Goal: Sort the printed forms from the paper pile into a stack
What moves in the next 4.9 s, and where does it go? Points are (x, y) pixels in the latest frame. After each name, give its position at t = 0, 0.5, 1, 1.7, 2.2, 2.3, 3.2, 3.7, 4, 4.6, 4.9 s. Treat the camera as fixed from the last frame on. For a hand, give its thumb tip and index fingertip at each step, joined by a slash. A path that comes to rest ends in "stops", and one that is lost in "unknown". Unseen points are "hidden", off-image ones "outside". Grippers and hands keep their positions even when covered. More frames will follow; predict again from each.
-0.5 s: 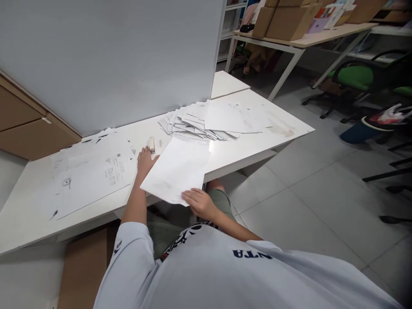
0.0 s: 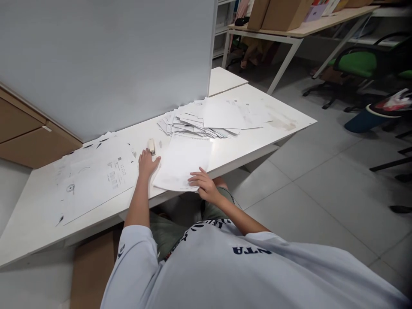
white printed form set: (183, 163) (190, 163) (183, 160) (183, 171) (167, 180) (163, 172) (167, 168) (156, 159) (168, 158) (177, 170) (177, 167)
left hand: (159, 157)/(151, 150) (155, 155)/(151, 151) (155, 154)/(151, 149) (144, 204)/(148, 200) (170, 195)/(167, 192) (164, 192)/(159, 184) (145, 186)/(143, 182) (136, 178)/(134, 176) (141, 169)/(136, 166) (143, 157)/(145, 156) (147, 157)/(146, 151)
right hand: (200, 185)/(190, 188) (206, 186)/(192, 182) (204, 187)/(192, 179) (199, 196)/(191, 192) (189, 187)/(188, 170) (193, 154)/(198, 141) (190, 150)/(191, 148) (191, 151)/(191, 149) (198, 155)/(198, 154) (206, 166)/(205, 164) (207, 165)/(207, 163)

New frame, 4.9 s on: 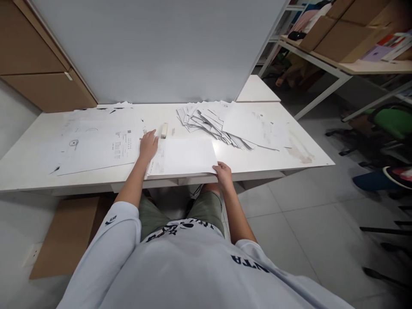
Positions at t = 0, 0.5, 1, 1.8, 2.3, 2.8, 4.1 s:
white printed form set: (182, 158) (187, 155) (192, 154) (193, 151) (195, 150) (196, 148) (108, 137)
left hand: (157, 137)/(156, 131) (156, 139)/(157, 131) (160, 141)/(162, 141) (163, 144)/(168, 133) (160, 144)/(170, 136) (160, 146)/(169, 135) (166, 143)/(162, 131)
right hand: (213, 166)/(213, 164) (217, 165)/(217, 162) (222, 164)/(223, 160) (223, 157)/(223, 154) (225, 158)/(224, 154) (228, 159)/(228, 157) (142, 155)/(140, 147)

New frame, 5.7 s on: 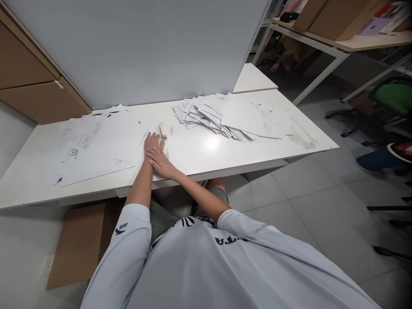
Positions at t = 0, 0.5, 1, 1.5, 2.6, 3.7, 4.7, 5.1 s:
right hand: (146, 158)/(142, 152) (146, 160)/(142, 153) (190, 124)/(188, 121) (220, 120)/(224, 117) (258, 120)/(249, 120) (229, 122)/(231, 120) (241, 129)/(238, 125) (236, 124)/(239, 124)

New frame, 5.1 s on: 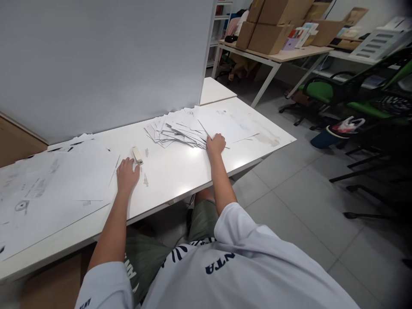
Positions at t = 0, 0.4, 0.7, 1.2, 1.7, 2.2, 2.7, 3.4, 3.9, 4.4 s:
white form set with faint print: (219, 128) (218, 127) (210, 119) (193, 106) (174, 166) (179, 171) (183, 177) (164, 203) (170, 210) (175, 211)
left hand: (138, 165)/(134, 159) (138, 167)/(135, 160) (138, 168)/(135, 161) (137, 167)/(135, 161) (137, 171)/(138, 166) (141, 171)/(140, 161) (150, 191)/(158, 189) (142, 223)/(143, 219) (143, 234)/(145, 227) (138, 235)/(146, 228)
right hand: (211, 136)/(214, 136) (211, 138)/(211, 138) (219, 123)/(219, 123) (215, 106)/(216, 108) (203, 153)/(207, 153) (208, 157)/(203, 152) (169, 204)/(163, 202) (197, 186)/(197, 183) (206, 181)/(205, 174) (216, 189)/(217, 182)

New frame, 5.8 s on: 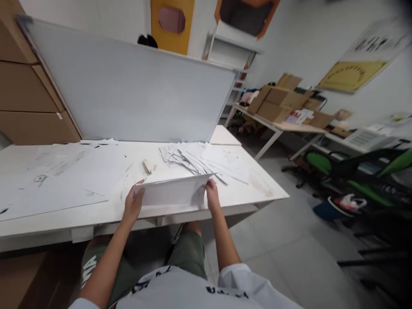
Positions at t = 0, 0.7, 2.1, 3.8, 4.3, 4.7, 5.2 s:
white form set with faint print: (174, 191) (173, 185) (179, 186) (219, 171) (120, 156) (103, 163) (103, 163)
left hand: (146, 188)/(144, 185) (150, 190)/(150, 183) (153, 168)/(154, 160) (158, 171)/(150, 162) unknown
right hand: (206, 185)/(205, 182) (201, 183)/(200, 180) (201, 181)/(200, 178) (236, 184)/(239, 184) (158, 162)/(158, 159) unknown

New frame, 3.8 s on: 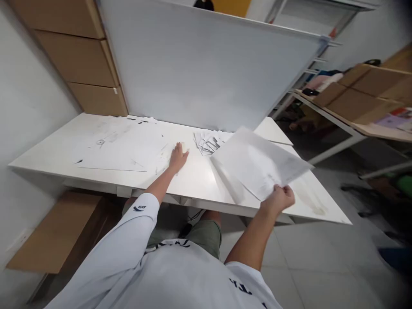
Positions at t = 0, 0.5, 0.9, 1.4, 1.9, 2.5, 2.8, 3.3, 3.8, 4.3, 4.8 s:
white form set with faint print: (259, 166) (158, 130) (143, 134) stops
printed form set with round seal: hidden hidden hidden (263, 152) (261, 153) (225, 164) (216, 188) (197, 155) (193, 167) (196, 173) (193, 175)
right hand: (273, 185)/(276, 185) (190, 143)/(190, 140) unknown

